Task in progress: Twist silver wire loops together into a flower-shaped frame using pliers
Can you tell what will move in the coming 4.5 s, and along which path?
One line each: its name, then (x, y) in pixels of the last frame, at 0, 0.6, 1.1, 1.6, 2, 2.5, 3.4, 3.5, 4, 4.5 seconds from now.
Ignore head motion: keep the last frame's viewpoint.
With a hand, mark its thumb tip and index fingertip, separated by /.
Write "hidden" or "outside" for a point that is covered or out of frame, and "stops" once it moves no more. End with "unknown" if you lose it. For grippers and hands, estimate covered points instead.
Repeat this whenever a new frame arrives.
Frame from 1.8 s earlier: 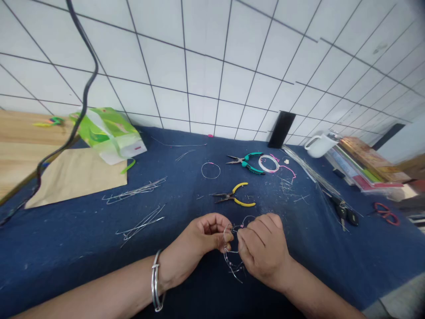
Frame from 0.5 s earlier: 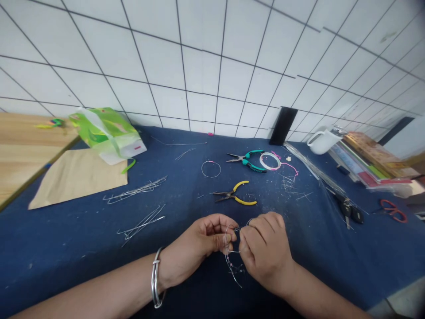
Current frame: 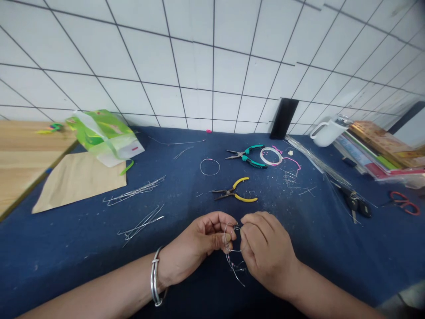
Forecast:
left hand: (234, 237)/(236, 225) (234, 238)/(236, 226) (233, 240)/(237, 227) (228, 235)/(239, 221) (230, 233)/(231, 229) (229, 234)/(227, 234) (233, 236)/(231, 231) (233, 238)/(232, 229) (232, 235)/(230, 231) (234, 237)/(230, 233)
right hand: (247, 234)/(243, 237) (247, 238)/(241, 246) (248, 236)/(242, 242) (249, 238)/(241, 239) (251, 238)/(243, 233) (251, 238)/(241, 231) (245, 241)/(236, 235) (244, 242)/(236, 235) (246, 236)/(236, 233) (245, 234)/(237, 234)

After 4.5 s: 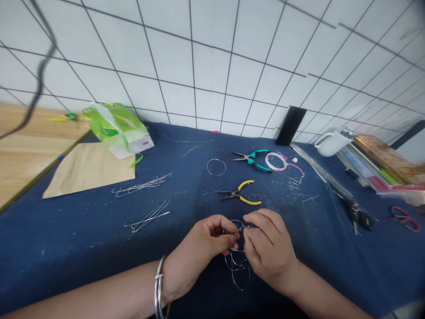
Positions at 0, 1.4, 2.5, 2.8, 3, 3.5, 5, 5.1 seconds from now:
left hand: (242, 237)/(237, 233) (241, 244)/(239, 231) (239, 240)/(239, 235) (235, 242)/(236, 236) (234, 239)/(235, 234) (237, 239)/(233, 233) (239, 239)/(237, 234) (240, 240)/(238, 236)

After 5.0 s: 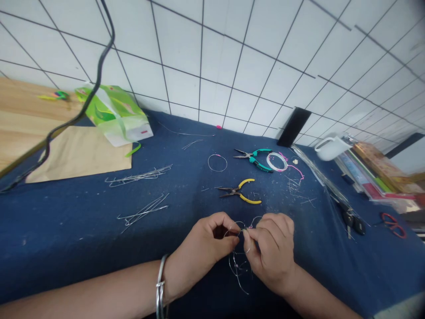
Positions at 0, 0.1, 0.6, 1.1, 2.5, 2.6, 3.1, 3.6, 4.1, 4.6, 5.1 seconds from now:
silver wire loop frame: (240, 251) (240, 251) (237, 255) (239, 251) (236, 249) (236, 250) (239, 250) (237, 255) (234, 262) (231, 269) (232, 269)
left hand: (241, 238)/(240, 234) (243, 240)/(240, 235) (238, 239)/(237, 236) (235, 238)/(234, 232) (239, 233)/(236, 230) (239, 233)/(237, 229) (240, 234)/(238, 229) (234, 231)/(244, 234) (235, 236)/(240, 233) (230, 232)/(240, 236) (233, 232)/(240, 238)
right hand: (249, 233)/(250, 238) (249, 231)/(250, 238) (243, 232)/(244, 239) (252, 242)/(241, 234) (245, 239)/(246, 242) (246, 242)/(245, 243) (247, 236)/(247, 240) (248, 233)/(247, 236) (246, 233)/(242, 235) (246, 240)/(244, 244) (249, 235)/(247, 240)

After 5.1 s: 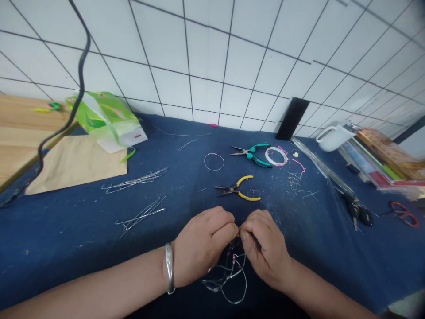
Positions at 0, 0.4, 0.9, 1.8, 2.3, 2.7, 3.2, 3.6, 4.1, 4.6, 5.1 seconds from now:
silver wire loop frame: (228, 269) (228, 268) (221, 270) (222, 264) (225, 261) (236, 250) (241, 238) (242, 232) stops
left hand: (229, 231)/(237, 237) (230, 230)/(238, 236) (233, 229)/(232, 240) (239, 229)/(232, 242) (241, 244)/(240, 255) (241, 235)/(238, 242) (240, 229)/(228, 229) (233, 217)/(237, 217) (234, 215)/(241, 217) (237, 222)/(243, 213) (236, 236)/(242, 214)
right hand: (245, 233)/(244, 239) (246, 236)/(243, 243) (244, 239)/(244, 248) (247, 235)/(238, 229) (247, 234)/(239, 229) (250, 235)/(242, 226) (249, 234)/(242, 226) (248, 234)/(245, 223) (250, 229)/(246, 222) stops

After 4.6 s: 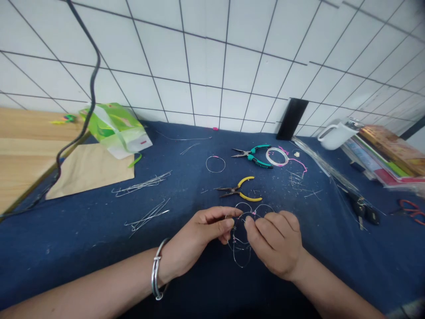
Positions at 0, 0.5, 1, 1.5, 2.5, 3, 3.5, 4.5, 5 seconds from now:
silver wire loop frame: (243, 232) (245, 232) (243, 234) (244, 234) (244, 236) (243, 237) (241, 240) stops
left hand: (236, 221)/(243, 213) (236, 235)/(242, 213) (237, 235)/(242, 213) (238, 237)/(242, 214) (239, 244)/(244, 223) (234, 250)/(243, 229) (239, 235)/(241, 230) (236, 230)/(232, 232) (236, 230)/(234, 233)
right hand: (250, 230)/(246, 223) (251, 227)/(248, 221) (254, 223)/(249, 221) (253, 227)/(248, 222) (252, 227)/(247, 224) (251, 229)/(244, 226) (250, 230)/(243, 226) (251, 237)/(246, 237) (251, 231)/(245, 229)

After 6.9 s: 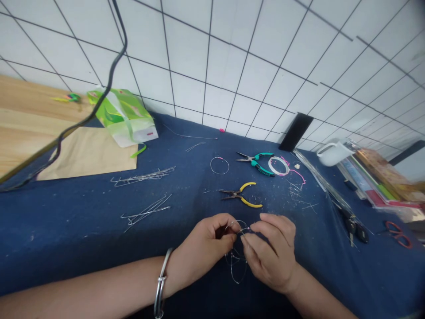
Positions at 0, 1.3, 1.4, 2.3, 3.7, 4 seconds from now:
silver wire loop frame: (238, 248) (228, 234) (225, 230) (217, 218) stops
yellow-handled pliers: (239, 194) (239, 194) (239, 194) (241, 204) stops
left hand: (237, 236)/(241, 233) (224, 220)/(229, 217) (220, 217)/(225, 214) (214, 205)/(218, 204) (212, 206)/(217, 206) (209, 207)/(217, 206)
right hand: (249, 238)/(247, 237) (253, 209)/(251, 185) (248, 207)/(246, 183) (245, 209)/(239, 203) (243, 213)/(235, 208) (243, 213)/(236, 208)

